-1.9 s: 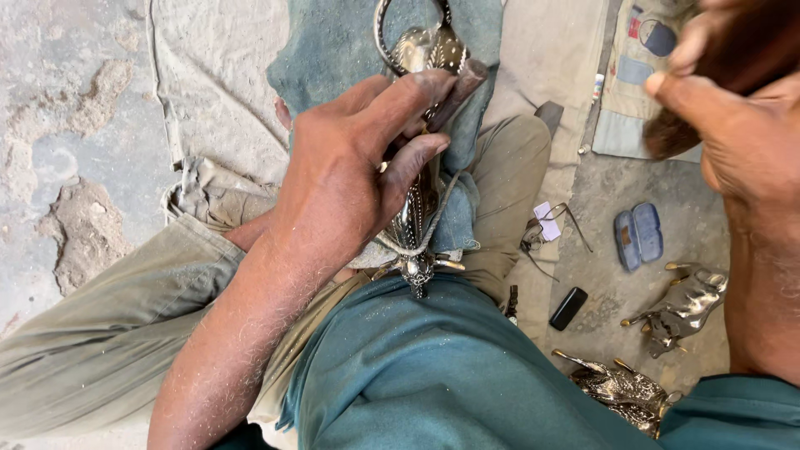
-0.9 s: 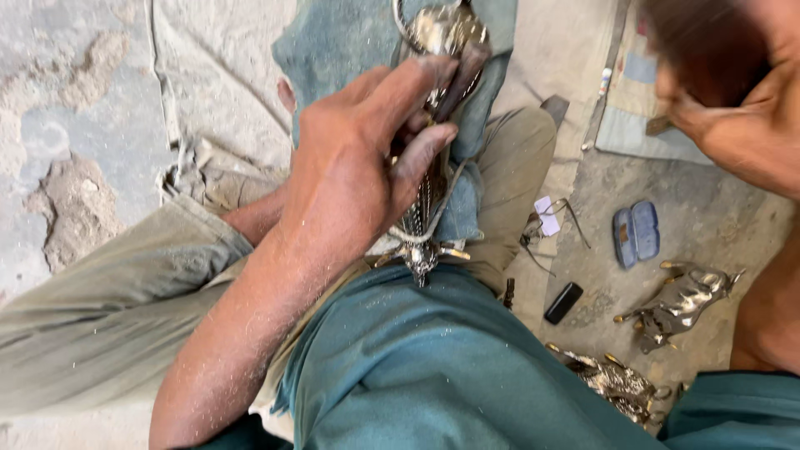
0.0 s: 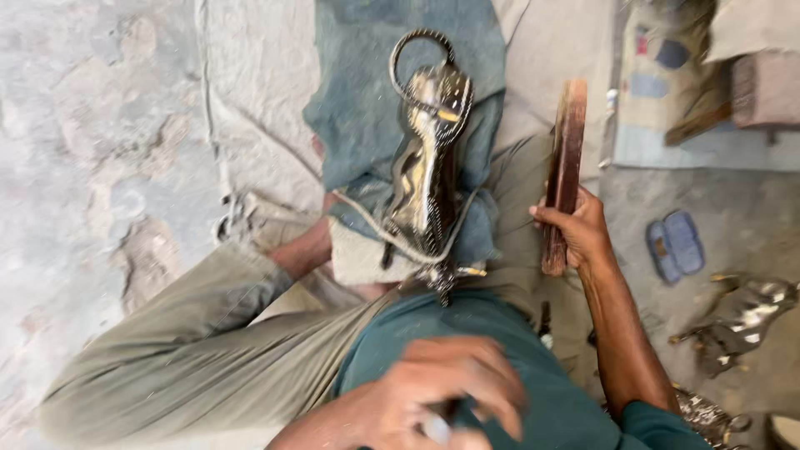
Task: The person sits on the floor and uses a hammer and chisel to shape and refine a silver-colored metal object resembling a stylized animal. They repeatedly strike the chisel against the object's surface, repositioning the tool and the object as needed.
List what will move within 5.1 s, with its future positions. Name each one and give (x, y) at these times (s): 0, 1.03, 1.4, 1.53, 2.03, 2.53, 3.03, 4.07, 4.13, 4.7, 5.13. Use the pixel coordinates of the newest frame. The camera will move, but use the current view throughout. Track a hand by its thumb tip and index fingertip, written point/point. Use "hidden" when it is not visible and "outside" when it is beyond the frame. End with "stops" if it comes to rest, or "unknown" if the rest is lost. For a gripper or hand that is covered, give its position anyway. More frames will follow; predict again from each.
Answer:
flat wooden mallet stick: (565, 175) (531, 210) (531, 211) (531, 211) (530, 212) (532, 211) (532, 211) (501, 150) (494, 152) (471, 156) (513, 150)
small steel chisel: (440, 420) hidden hidden hidden hidden hidden (367, 276) hidden hidden hidden hidden
left hand: (456, 409)/(484, 411) (458, 411)/(447, 396) (406, 405)/(403, 410) (407, 406)/(407, 407) (410, 398)/(405, 399) (516, 388)/(514, 376) (397, 273)/(391, 257) (415, 161)/(379, 145) (409, 163)/(376, 143) (397, 174)/(373, 154) (398, 172)/(384, 155)
right hand: (533, 208)/(546, 187) (505, 239)/(515, 218) (504, 238)/(514, 218) (504, 238)/(514, 217) (504, 240)/(514, 220) (504, 237)/(515, 216) (502, 235)/(512, 211) (604, 204)/(633, 169) (610, 208)/(631, 169) (607, 198)/(626, 184) (596, 177)/(631, 151)

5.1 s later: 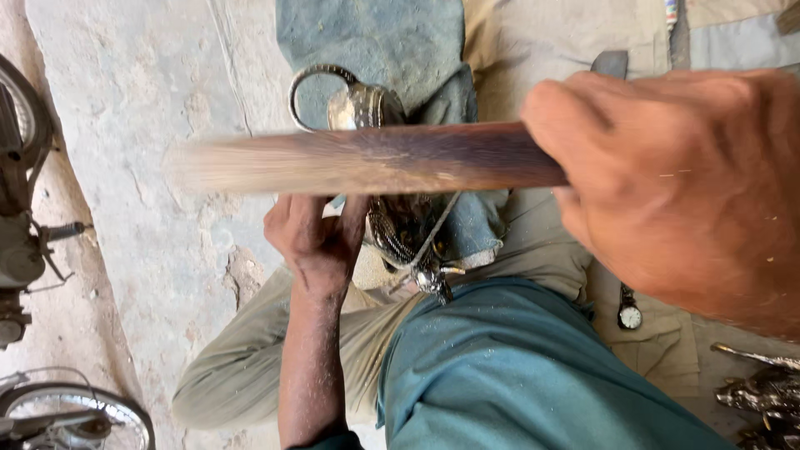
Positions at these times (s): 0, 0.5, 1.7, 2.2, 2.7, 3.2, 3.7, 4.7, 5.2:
flat wooden mallet stick: (394, 157) (382, 151) (406, 123) (403, 130) (462, 126) (406, 189) (436, 182) (363, 116) (429, 153)
left hand: (361, 182)/(337, 173) (366, 177)/(347, 162) (372, 170)/(359, 144) (375, 171)/(360, 149) (369, 179)/(349, 155) (360, 195)/(325, 183) (359, 189)/(333, 182) (367, 179)/(346, 164) (369, 186)/(348, 164)
right hand: (509, 156)/(523, 123) (541, 164)/(548, 129) (538, 154)/(546, 121) (522, 148)/(527, 113) (562, 167)/(579, 136) (575, 187)/(580, 152) (554, 185)/(557, 154) (546, 168)/(555, 136) (535, 160)/(543, 131)

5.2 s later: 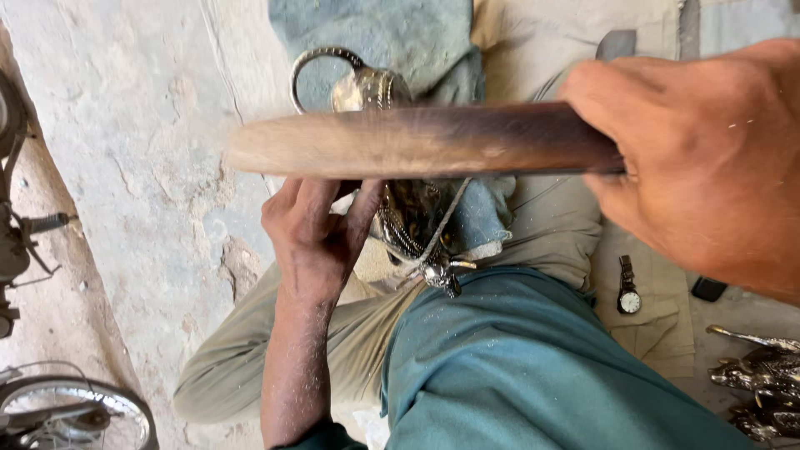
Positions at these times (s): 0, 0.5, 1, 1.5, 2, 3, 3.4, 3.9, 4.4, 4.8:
flat wooden mallet stick: (444, 141) (419, 124) (387, 67) (416, 129) (396, 162) (376, 120) (360, 95) (388, 103) (429, 131) (444, 134)
small steel chisel: hidden hidden (373, 154) hidden hidden hidden (351, 167) (357, 165) (353, 171) (349, 176)
left hand: (375, 174)/(354, 152) (382, 170)/(362, 142) (384, 175)/(365, 142) (382, 179)/(368, 150) (373, 191)/(328, 173) (370, 177)/(348, 159) (375, 178)/(344, 145) (378, 174)/(353, 144) (382, 181)/(360, 155) (385, 184)/(363, 157)
right hand: (556, 149)/(568, 118) (556, 141)/(565, 107) (548, 137)/(568, 102) (565, 153)/(582, 119) (569, 170)/(565, 126) (568, 165)/(577, 127) (562, 158)/(576, 116) (557, 150)/(571, 112) (556, 146)/(565, 114) (566, 140)/(569, 109)

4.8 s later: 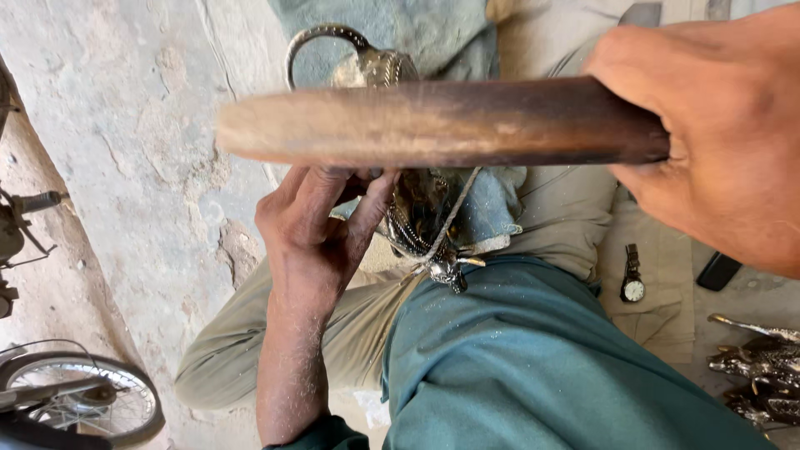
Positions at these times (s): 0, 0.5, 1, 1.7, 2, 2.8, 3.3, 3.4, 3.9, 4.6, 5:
flat wooden mallet stick: (456, 124) (445, 75) (388, 135) (447, 136) (393, 108) (406, 105) (413, 108) (445, 51) (398, 84) outside outside
small steel chisel: (352, 169) (347, 175) (352, 172) (359, 168) (363, 166) (377, 165) (381, 166) (382, 153) (388, 158) (352, 154) (362, 145)
left hand: (390, 177)/(367, 149) (378, 181)/(335, 149) (378, 183)/(343, 160) (386, 182)/(353, 148) (387, 178)/(357, 151) (397, 184)/(369, 147) (403, 186)/(379, 139) (401, 188)/(379, 140) (399, 191)/(379, 143) (388, 179)/(350, 137) (395, 176)/(354, 123)
right hand: (591, 133)/(599, 101) (531, 129)/(560, 72) (611, 169)/(606, 123) (577, 151)/(603, 117) (554, 128)/(572, 91) (548, 127)/(572, 101) (533, 122)/(536, 76) (543, 120)/(546, 83) (571, 146)/(579, 115) (583, 26)/outside outside

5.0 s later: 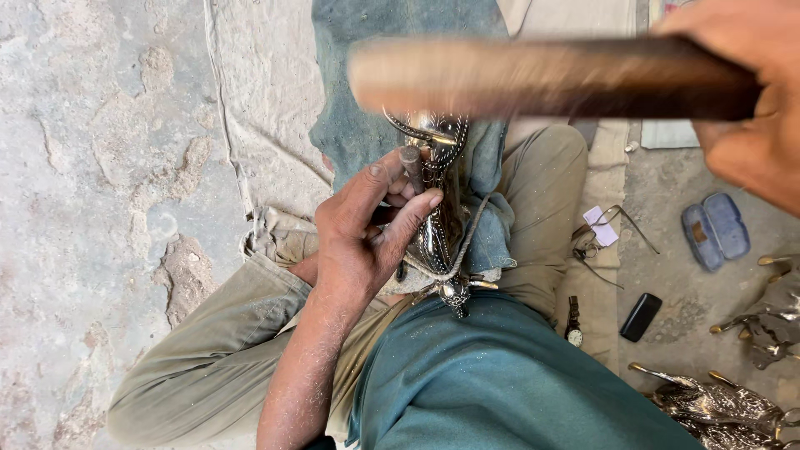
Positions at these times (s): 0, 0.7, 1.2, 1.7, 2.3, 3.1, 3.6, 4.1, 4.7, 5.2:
flat wooden mallet stick: (569, 79) (564, 122) (607, 124) (731, 208) (633, 145) (683, 142) (755, 132) outside outside (765, 112)
small steel chisel: (414, 171) (431, 199) (378, 187) (431, 168) (457, 179) (469, 177) (473, 178) (472, 186) (474, 186) (439, 170)
left hand: (435, 202)/(413, 152) (437, 219)/(423, 182) (399, 206)/(379, 171) (444, 204)/(444, 146) (454, 211)/(462, 159) (456, 213)/(475, 155) (455, 214)/(480, 160) (455, 216)/(481, 164) (456, 214)/(483, 164) (446, 202)/(462, 149)
right hand: (664, 88)/(630, 47) (674, 178)/(651, 117) (573, 230)/(589, 198) (663, 265)/(705, 170) (693, 189)/(690, 136) (734, 182)/(753, 122) (748, 193)/(740, 145) (749, 181)/(780, 167) (755, 191)/(767, 144) (718, 176)/(736, 147)

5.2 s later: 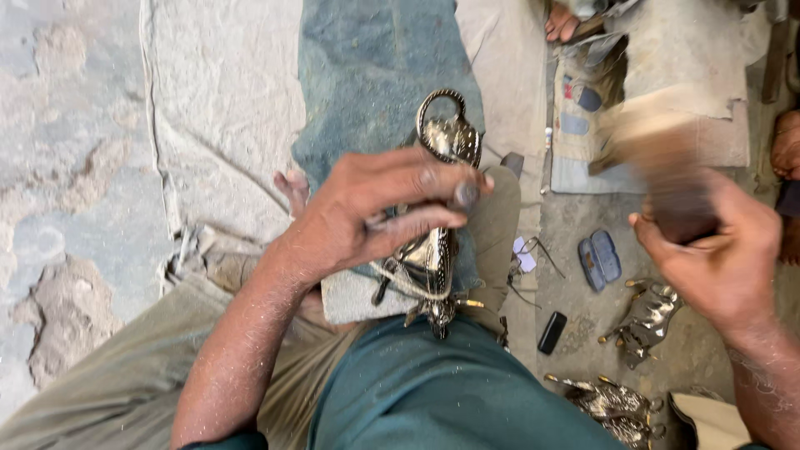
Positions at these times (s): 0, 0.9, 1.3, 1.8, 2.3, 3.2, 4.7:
flat wooden mallet stick: (669, 175) (613, 206) (746, 200) (749, 206) (749, 246) (743, 244) (748, 259)
small steel chisel: (460, 198) (489, 194) (494, 187) (502, 196) (499, 198) (503, 199) (511, 210)
left hand: (462, 227)/(485, 181) (474, 210)/(494, 173) (476, 209)/(500, 170) (479, 213)/(508, 175) (478, 213)/(509, 180) (477, 217)/(511, 184) (461, 204)/(515, 191)
right hand: (638, 218)/(652, 197) (656, 216)/(671, 191) (666, 212)/(684, 197) (661, 208)/(678, 195) (676, 218)/(713, 214) (674, 231)/(716, 218) (671, 221)/(708, 214)

